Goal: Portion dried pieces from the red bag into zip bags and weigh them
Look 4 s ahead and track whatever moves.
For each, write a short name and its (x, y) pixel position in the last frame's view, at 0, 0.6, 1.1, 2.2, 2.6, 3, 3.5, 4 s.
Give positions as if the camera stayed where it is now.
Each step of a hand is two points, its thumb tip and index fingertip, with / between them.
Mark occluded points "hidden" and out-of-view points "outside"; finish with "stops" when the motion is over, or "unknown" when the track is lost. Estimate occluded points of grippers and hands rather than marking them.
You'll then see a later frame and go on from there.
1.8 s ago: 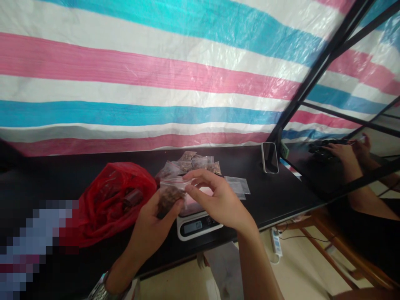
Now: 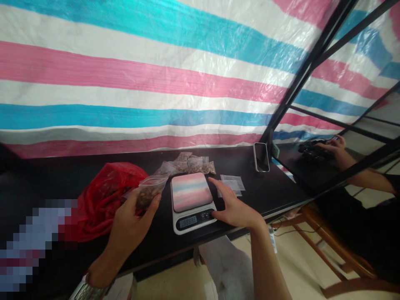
filled zip bag of dried pieces: (149, 193) (148, 193) (147, 192) (174, 197) (186, 186) stops
left hand: (160, 195)/(155, 192) (158, 195)/(153, 193) (155, 196)/(151, 193) (178, 200)/(177, 196) (171, 193)/(172, 184) (151, 192)/(155, 186) (145, 192)/(151, 190) (143, 193)/(149, 190)
right hand: (216, 214)/(208, 178) (215, 213)/(207, 177) (215, 213)/(207, 177) (185, 190)/(181, 185) (197, 177)/(196, 182) (211, 172)/(209, 171) (225, 173)/(220, 172) (211, 173)/(208, 173)

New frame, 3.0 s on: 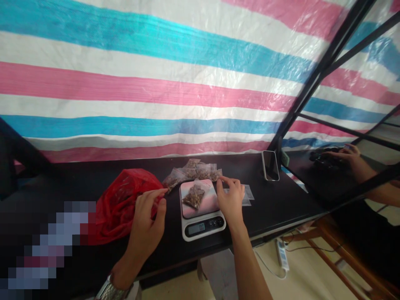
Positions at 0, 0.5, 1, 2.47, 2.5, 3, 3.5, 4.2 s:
filled zip bag of dried pieces: (194, 196) (194, 196) (194, 196) (140, 202) (139, 202) (143, 205) (150, 198) (199, 193)
left hand: (163, 198)/(167, 193) (158, 199)/(163, 197) (156, 199)/(161, 197) (122, 201)/(147, 206) (122, 200)/(147, 205) (127, 202)/(144, 207) (138, 203)/(144, 192) (162, 202)/(170, 194)
right hand: (219, 180)/(217, 178) (233, 181)/(228, 180) (220, 181)/(216, 180) (135, 183)/(127, 183) (134, 183)/(127, 184) (136, 188)/(130, 188) (140, 187)/(142, 185) (210, 181)/(207, 182)

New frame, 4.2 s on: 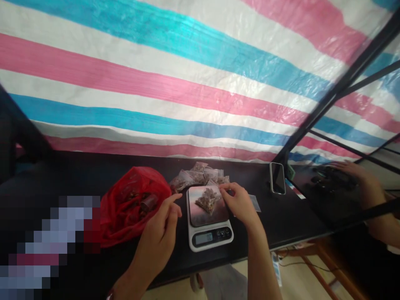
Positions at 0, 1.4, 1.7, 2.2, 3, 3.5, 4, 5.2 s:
filled zip bag of dried pieces: (208, 200) (208, 200) (207, 199) (181, 203) (171, 206) (165, 205) (165, 204) (210, 178)
left hand: (175, 206)/(181, 198) (167, 207)/(175, 203) (173, 204)/(179, 200) (185, 194)/(183, 201) (174, 197)/(174, 200) (165, 194)/(167, 200) (166, 194)/(168, 200) (135, 195)/(146, 188)
right hand: (221, 188)/(217, 188) (225, 184)/(222, 188) (222, 185)/(221, 190) (193, 191)/(190, 191) (180, 194)/(180, 198) (172, 194)/(171, 197) (174, 194)/(172, 197) (221, 173)/(220, 170)

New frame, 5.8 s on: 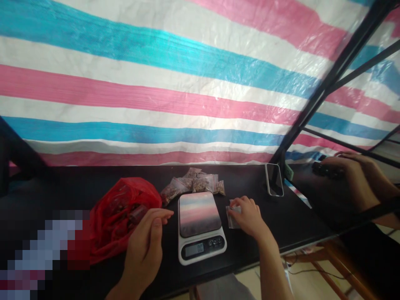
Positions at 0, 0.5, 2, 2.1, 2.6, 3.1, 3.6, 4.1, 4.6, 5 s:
clear zip bag: (234, 217) (191, 217) (111, 255) (107, 263) (78, 248) (110, 253) (107, 262) (61, 271) (121, 230) (109, 229)
red plastic bag: (122, 217) (122, 217) (122, 217) (122, 217) (122, 217) (122, 217) (129, 207) (138, 225) (142, 248) (139, 246)
small clear plastic scoop cup: (138, 214) (138, 214) (138, 214) (138, 214) (138, 214) (146, 214) (158, 207) (162, 214) hidden hidden
left hand: (158, 216)/(171, 216) (189, 223)/(196, 215) (106, 238)/(132, 221) (98, 250)/(139, 222) (66, 240)/(98, 227) (113, 247)/(120, 236) (112, 257)/(117, 240) (87, 252)/(77, 241) (134, 219)/(132, 222) (123, 214)/(121, 220)
right hand: (231, 210)/(230, 208) (189, 202)/(191, 212) (127, 226)/(122, 237) (122, 232)/(119, 246) (122, 223)/(114, 226) (143, 215)/(138, 215) (156, 209)/(154, 206) (160, 218)/(160, 212) (159, 216)/(161, 210) (162, 222)/(162, 215)

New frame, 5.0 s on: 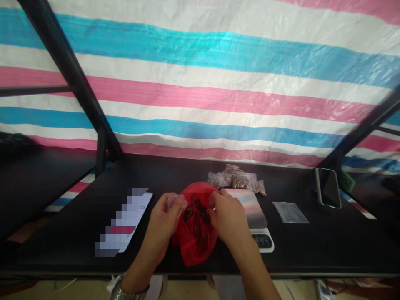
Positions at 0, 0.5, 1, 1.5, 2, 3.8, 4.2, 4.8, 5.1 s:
clear zip bag: (177, 205) (174, 207) (167, 214) (162, 216) (161, 214) hidden hidden (137, 201) (182, 210)
red plastic bag: (196, 223) (194, 217) (189, 220) (187, 220) (186, 218) (181, 228) (176, 225) (169, 223) (169, 223)
small clear plastic scoop cup: hidden hidden hidden hidden hidden hidden hidden (196, 203) (200, 193)
left hand: (188, 195)/(182, 199) (183, 193)/(180, 199) (173, 191)/(172, 198) (169, 191)/(171, 196) (170, 190)/(168, 194) unknown
right hand: (210, 208)/(210, 202) (205, 205)/(205, 200) (199, 203)/(198, 202) (197, 200)/(194, 201) (198, 200)/(198, 199) (194, 209)/(192, 213) (200, 205)/(197, 208) (202, 195)/(198, 199) (205, 187)/(204, 188)

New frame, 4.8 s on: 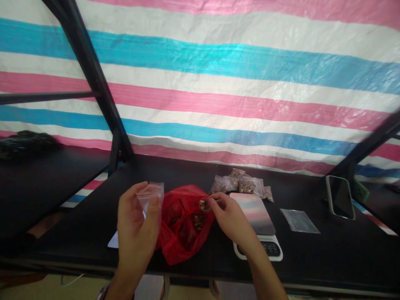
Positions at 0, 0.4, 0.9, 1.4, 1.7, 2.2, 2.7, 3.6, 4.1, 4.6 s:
clear zip bag: (151, 200) (191, 211) (185, 215) (125, 259) (161, 251) (141, 242) (190, 236) (212, 250) (215, 250) (211, 253)
red plastic bag: (184, 223) (184, 223) (184, 223) (184, 223) (184, 216) (185, 213) (186, 206) (187, 212) stops
small clear plastic scoop cup: (204, 205) (210, 195) (196, 198) (191, 215) (194, 214) (198, 212) (201, 211) (209, 205) (211, 212) (207, 220)
left hand: (161, 194)/(149, 185) (201, 212)/(189, 192) (197, 211)/(188, 192) (123, 239)/(127, 231) (161, 230)/(162, 230) (143, 213)/(144, 213) (195, 230)/(187, 216) (215, 237)/(215, 230) (217, 236)/(218, 232) (212, 241)/(213, 237)
right hand: (210, 198)/(206, 202) (215, 190)/(213, 190) (201, 206)/(195, 190) (190, 215)/(187, 211) (184, 233)/(173, 227) (199, 218)/(198, 211) (203, 215)/(197, 204) (217, 205)/(207, 196) (215, 215)/(207, 208) (211, 222)/(203, 215)

